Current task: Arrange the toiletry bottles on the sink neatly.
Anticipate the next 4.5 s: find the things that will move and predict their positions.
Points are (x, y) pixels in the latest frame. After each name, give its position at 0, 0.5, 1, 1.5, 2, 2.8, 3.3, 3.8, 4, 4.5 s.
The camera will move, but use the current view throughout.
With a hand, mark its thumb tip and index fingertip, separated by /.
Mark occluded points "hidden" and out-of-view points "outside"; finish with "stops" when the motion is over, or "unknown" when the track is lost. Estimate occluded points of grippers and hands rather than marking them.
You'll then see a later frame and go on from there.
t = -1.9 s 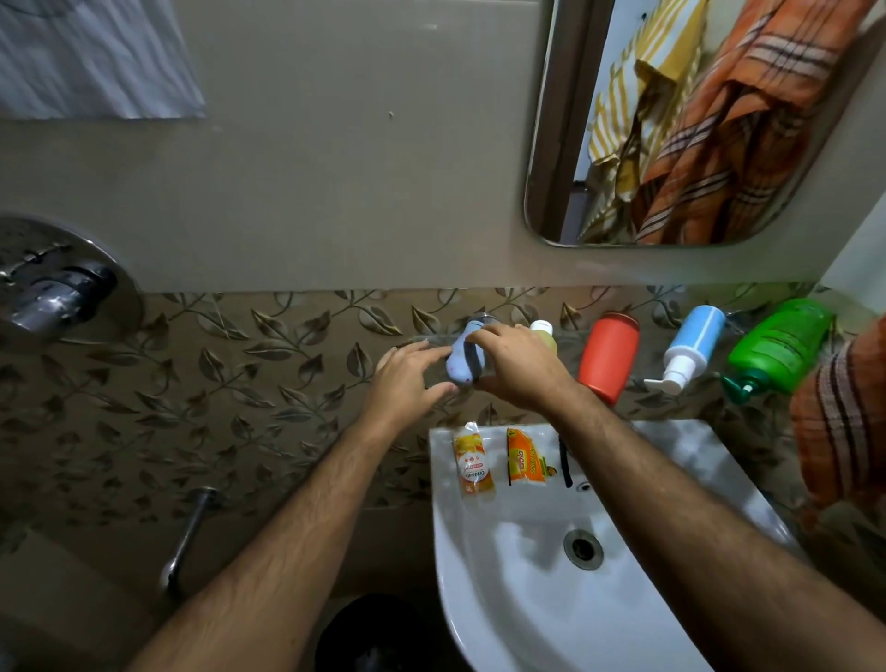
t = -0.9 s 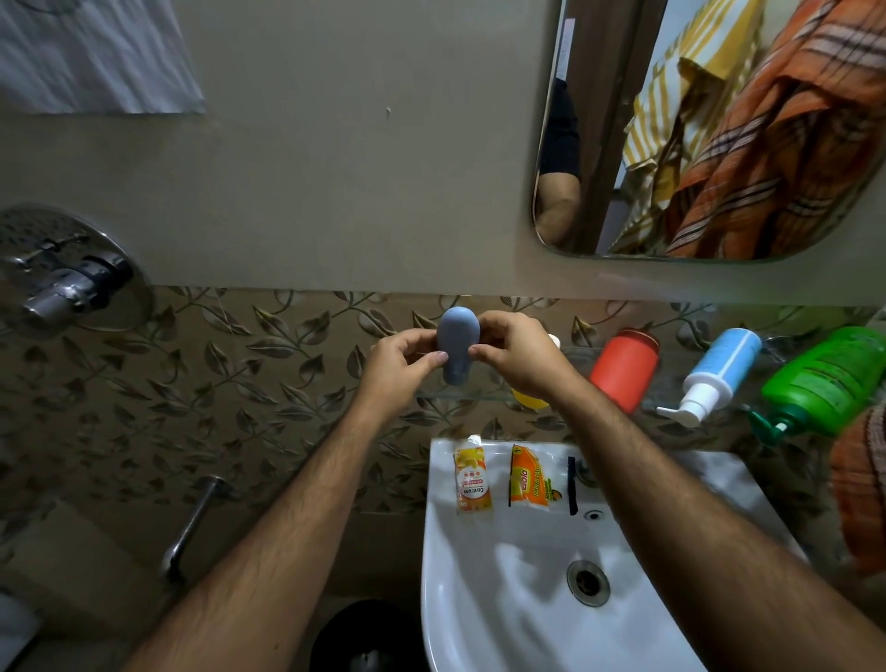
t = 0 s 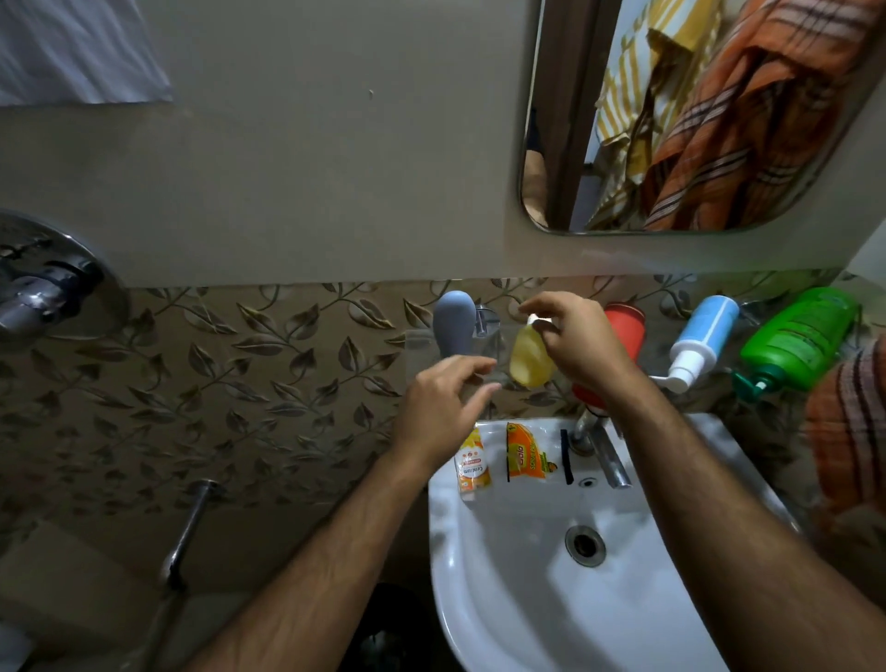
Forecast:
small yellow squeeze bottle: (530, 355) (531, 357) (558, 340) (569, 322) (550, 319) (540, 320) stops
red conditioner bottle: (622, 337) (622, 337) (622, 337) (622, 337) (622, 337) (616, 362) (628, 352) (665, 303) (668, 286) (647, 290)
left hand: (494, 384)/(492, 361) (530, 394)/(529, 341) (534, 360)/(532, 330) (536, 336)/(528, 308) (526, 338)/(514, 310) (553, 390)/(567, 361) (584, 400)/(593, 350) (631, 331)/(622, 287) (632, 329)/(622, 282) (629, 329)/(617, 299)
right hand: (546, 324)/(523, 307) (581, 352)/(551, 321) (558, 358)/(542, 319) (557, 329)/(550, 318) (555, 326)/(545, 313) (626, 351)/(607, 322) (628, 376)/(605, 333) (638, 327)/(638, 297) (654, 309)/(653, 270) (647, 328)/(640, 288)

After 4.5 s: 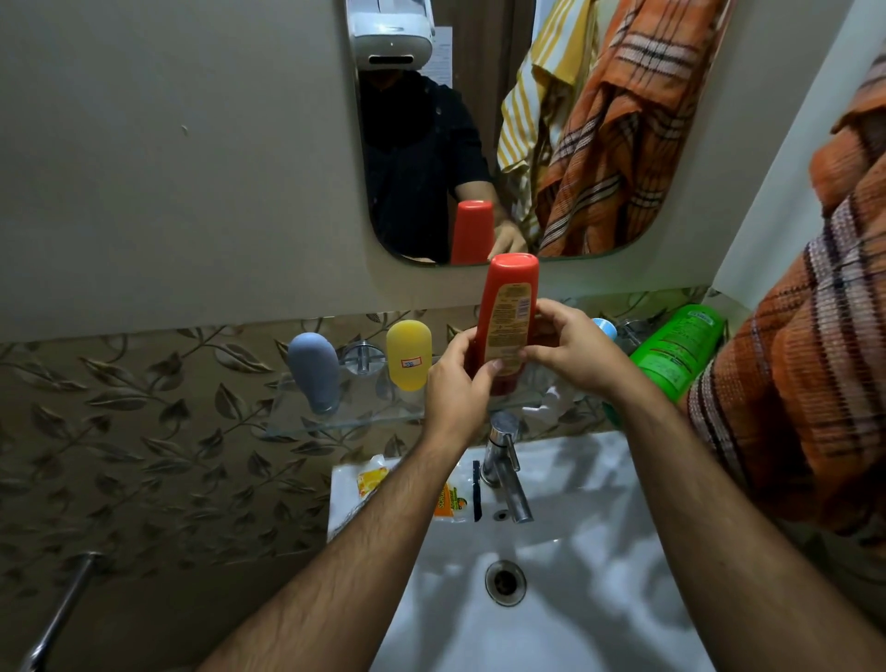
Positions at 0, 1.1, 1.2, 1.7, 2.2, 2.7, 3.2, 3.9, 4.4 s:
light blue bottle with white pump: (604, 330) (604, 330) (604, 330) (573, 366) (573, 356) (596, 326) (597, 323) (585, 318) (592, 320)
left hand: (499, 360)/(488, 329) (490, 369)/(462, 329) (484, 372)/(456, 333) (567, 441)/(546, 386) (574, 383)/(560, 358) (582, 382)/(565, 337) (599, 361)/(570, 319) (582, 360)/(560, 320) (587, 374)/(572, 339)
right hand: (518, 357)/(508, 317) (518, 357)/(508, 317) (522, 354)/(515, 315) (602, 362)/(572, 330) (587, 398)/(578, 345) (602, 339)/(608, 301) (605, 316)/(603, 294) (598, 347)/(590, 308) (625, 329)/(627, 297)

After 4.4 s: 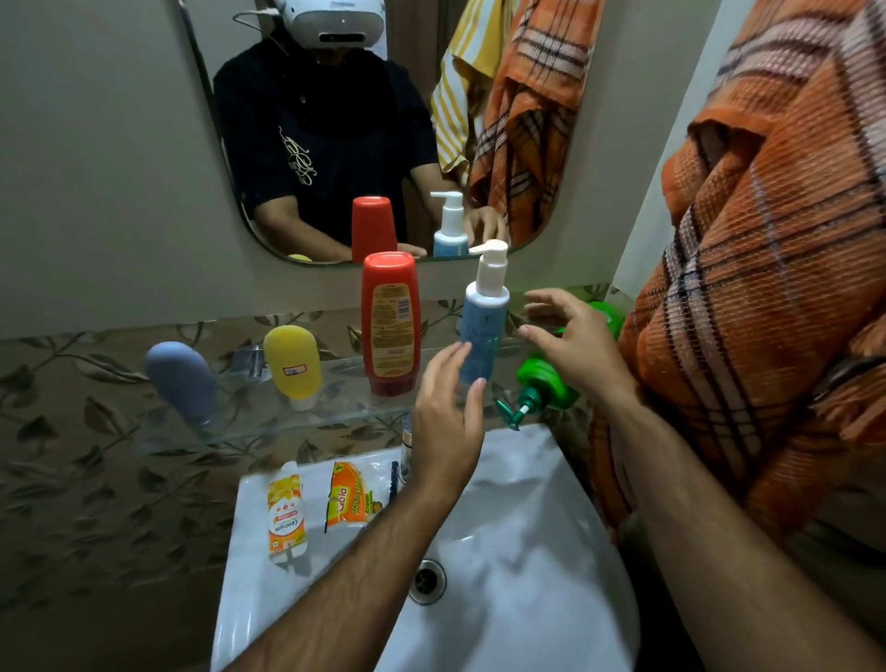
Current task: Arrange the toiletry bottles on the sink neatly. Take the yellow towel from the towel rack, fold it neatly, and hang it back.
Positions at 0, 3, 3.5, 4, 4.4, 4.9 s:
green pump bottle: (558, 369) (588, 287) stops
left hand: (478, 377)/(466, 340) (578, 322)/(564, 288) (579, 361)/(550, 317) (526, 442)/(510, 390) (576, 522)/(563, 439) outside
right hand: (519, 330)/(523, 297) (590, 313)/(599, 283) unknown

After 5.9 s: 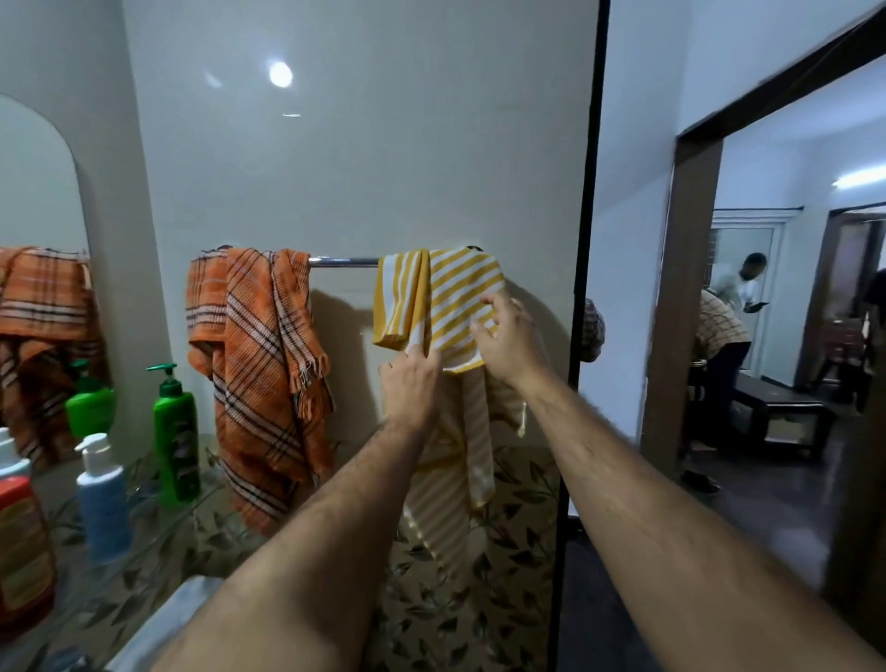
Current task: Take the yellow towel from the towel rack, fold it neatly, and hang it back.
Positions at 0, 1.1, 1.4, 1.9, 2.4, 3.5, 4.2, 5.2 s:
yellow and white striped towel: (446, 353) (425, 403) (420, 438) (417, 569) (424, 546) (405, 553) (295, 635) outside
left hand: (433, 373)/(435, 356) (459, 370)/(461, 326) (398, 311)/(424, 299) (437, 329)/(455, 347) (424, 339)/(426, 350) (353, 399)/(344, 408) (218, 418)/(239, 426) unknown
right hand: (474, 322)/(480, 300) (468, 305)/(475, 307) (474, 311)/(460, 335) (445, 363)/(469, 381) (421, 376)/(439, 367) (377, 392)/(381, 388) (298, 480)/(298, 484) (135, 610)/outside

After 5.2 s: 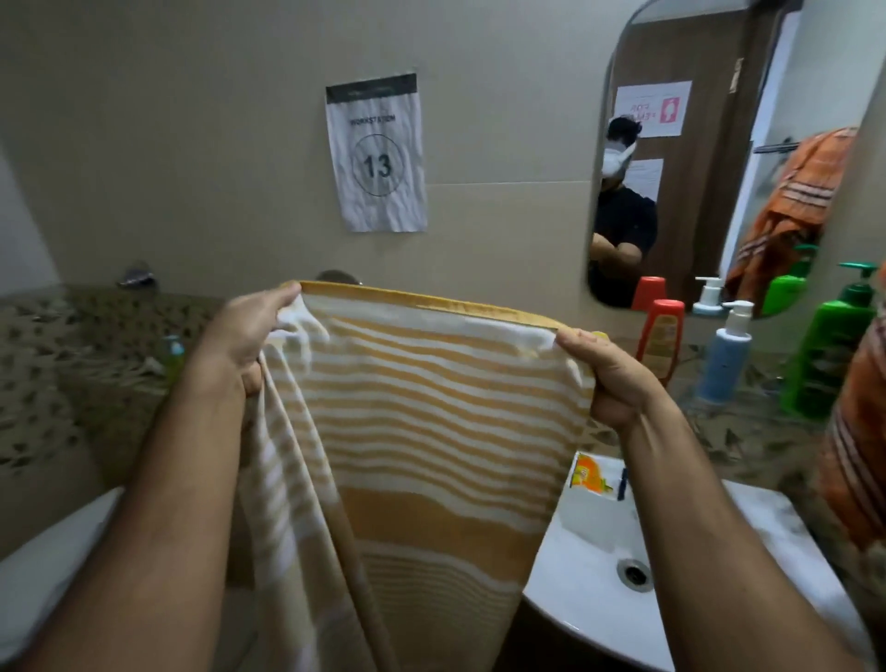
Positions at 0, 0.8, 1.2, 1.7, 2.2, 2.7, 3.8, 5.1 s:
yellow and white striped towel: (415, 464) (375, 567) (398, 577) (427, 577) (455, 568) (431, 584) (448, 578) (480, 550)
left hand: (300, 280)/(309, 289) (351, 418)/(363, 432) (384, 435)/(398, 447) (405, 441)/(414, 454) (398, 476)/(392, 500) (412, 458)/(418, 463) (436, 464)/(432, 451) (427, 492)/(438, 511)
right hand: (552, 332)/(537, 339) (454, 418)/(434, 417) (453, 438)/(438, 429) (429, 472)/(426, 478) (501, 412)/(503, 427) (473, 452)/(464, 419) (448, 440)/(450, 446) (481, 394)/(466, 399)

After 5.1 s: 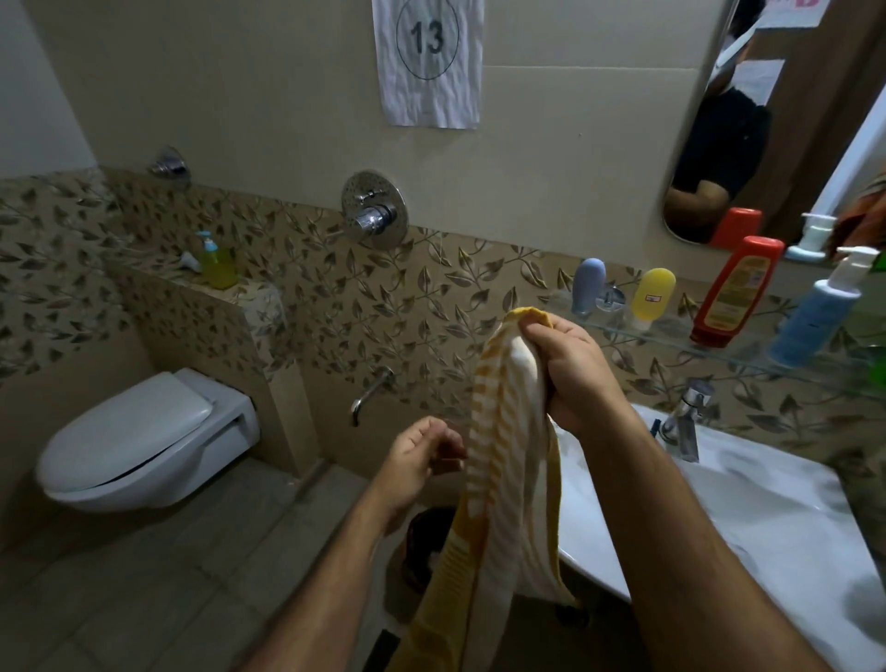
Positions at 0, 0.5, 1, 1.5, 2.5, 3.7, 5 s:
yellow and white striped towel: (498, 492) (505, 497) (470, 516) (432, 601) (422, 536) (467, 551) (465, 539)
left hand: (448, 422)/(458, 443) (471, 446)/(485, 453) (446, 393)/(454, 405) (432, 486)/(437, 502) (388, 426)/(391, 438) (380, 434)/(385, 449) (418, 473)/(423, 480)
right hand: (522, 326)/(504, 330) (551, 326)/(538, 327) (531, 378)/(523, 391) (445, 485)/(450, 497) (477, 424)/(484, 415) (564, 413)/(566, 422) (510, 399)/(513, 411)

